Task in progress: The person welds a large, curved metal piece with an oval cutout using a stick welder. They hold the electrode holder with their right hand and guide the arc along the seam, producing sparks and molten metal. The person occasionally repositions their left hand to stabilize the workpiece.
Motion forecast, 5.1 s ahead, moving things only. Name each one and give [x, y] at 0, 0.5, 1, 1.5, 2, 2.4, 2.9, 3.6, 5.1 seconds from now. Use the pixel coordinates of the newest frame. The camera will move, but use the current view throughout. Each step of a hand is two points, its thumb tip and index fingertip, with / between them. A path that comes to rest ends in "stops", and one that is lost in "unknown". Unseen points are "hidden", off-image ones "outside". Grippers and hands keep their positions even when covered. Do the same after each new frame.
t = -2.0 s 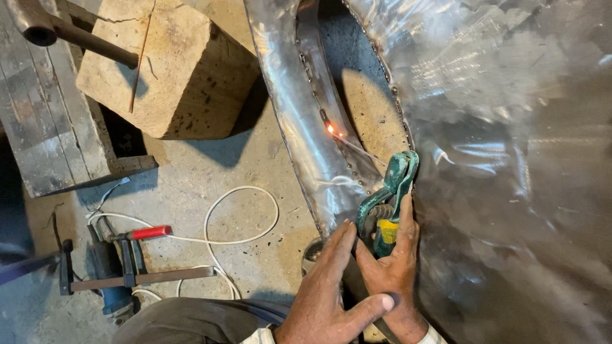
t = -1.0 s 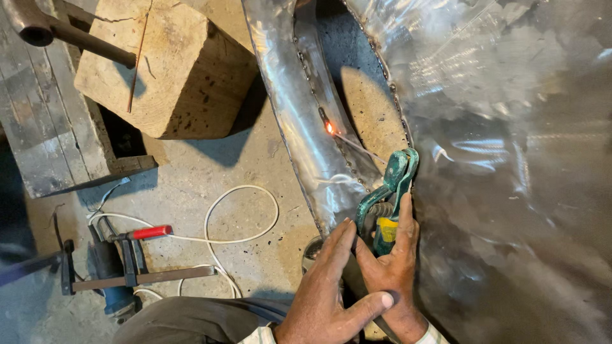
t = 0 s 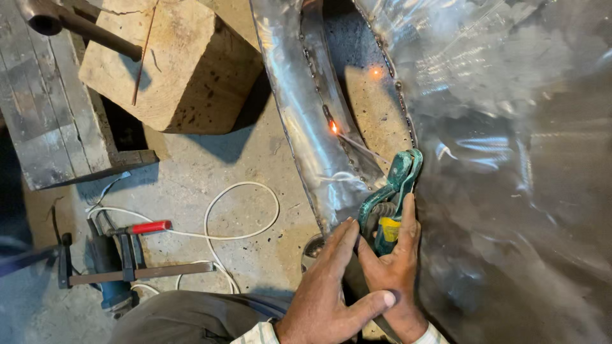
green electrode holder with welding rod: [392, 199] [391, 198] [393, 198] [398, 195] [397, 195] [386, 197] [359, 205] [392, 228] [397, 201]
left hand: [387, 295]/[346, 226] [386, 292]/[345, 225] [386, 293]/[348, 222] [393, 295]/[351, 221] [396, 295]/[351, 223] [390, 285]/[344, 222] [391, 287]/[350, 239] [414, 307]/[405, 284] [385, 274]/[356, 220]
right hand: [358, 236]/[413, 195] [356, 234]/[411, 189] [356, 233]/[411, 195] [364, 230]/[418, 192] [365, 230]/[418, 192] [357, 235]/[405, 193] [361, 233]/[353, 207] [359, 279]/[412, 202] [366, 239]/[418, 193]

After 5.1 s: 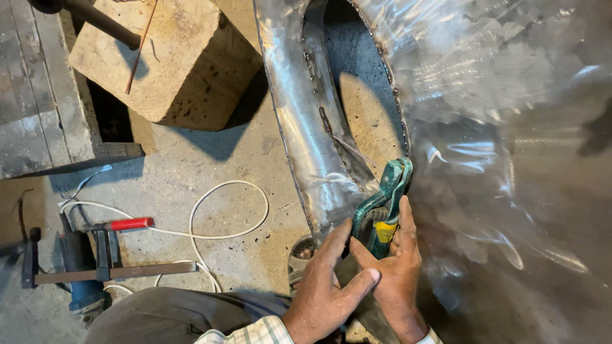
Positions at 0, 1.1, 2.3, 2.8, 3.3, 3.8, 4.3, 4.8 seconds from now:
green electrode holder with welding rod: [384, 205] [382, 203] [368, 175] [379, 165] [391, 153] [390, 203] outside outside
left hand: [372, 275]/[344, 222] [374, 274]/[343, 218] [393, 199]/[371, 155] unknown
right hand: [353, 241]/[404, 198] [349, 238]/[401, 197] [354, 189]/[403, 145] unknown

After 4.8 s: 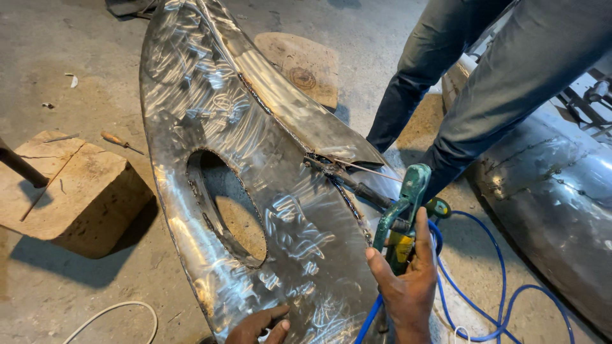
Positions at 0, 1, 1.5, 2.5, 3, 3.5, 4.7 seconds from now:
green electrode holder with welding rod: [404, 220] [395, 235] [269, 284] [263, 293] [266, 292] stops
left hand: [284, 325]/[283, 305] [286, 323]/[283, 308] [258, 324]/[244, 301] [264, 341]/[232, 313] [265, 339]/[232, 312] [266, 340]/[232, 309] outside/[235, 308]
right hand: [373, 254]/[423, 215] [355, 282]/[404, 233] [248, 321]/[286, 274] [244, 336]/[278, 284] [242, 336]/[279, 282] [241, 330]/[278, 275] [241, 327]/[281, 282]

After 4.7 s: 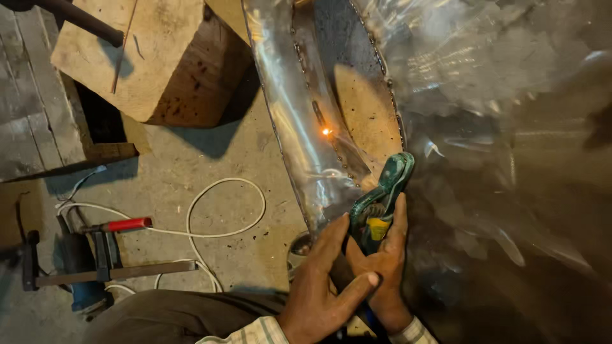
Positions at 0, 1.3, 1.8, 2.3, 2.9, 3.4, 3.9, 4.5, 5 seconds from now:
right hand: [344, 233]/[402, 196] [342, 233]/[392, 187] [343, 226]/[398, 185] [344, 228]/[397, 186] [342, 226]/[399, 185] [342, 229]/[397, 187] stops

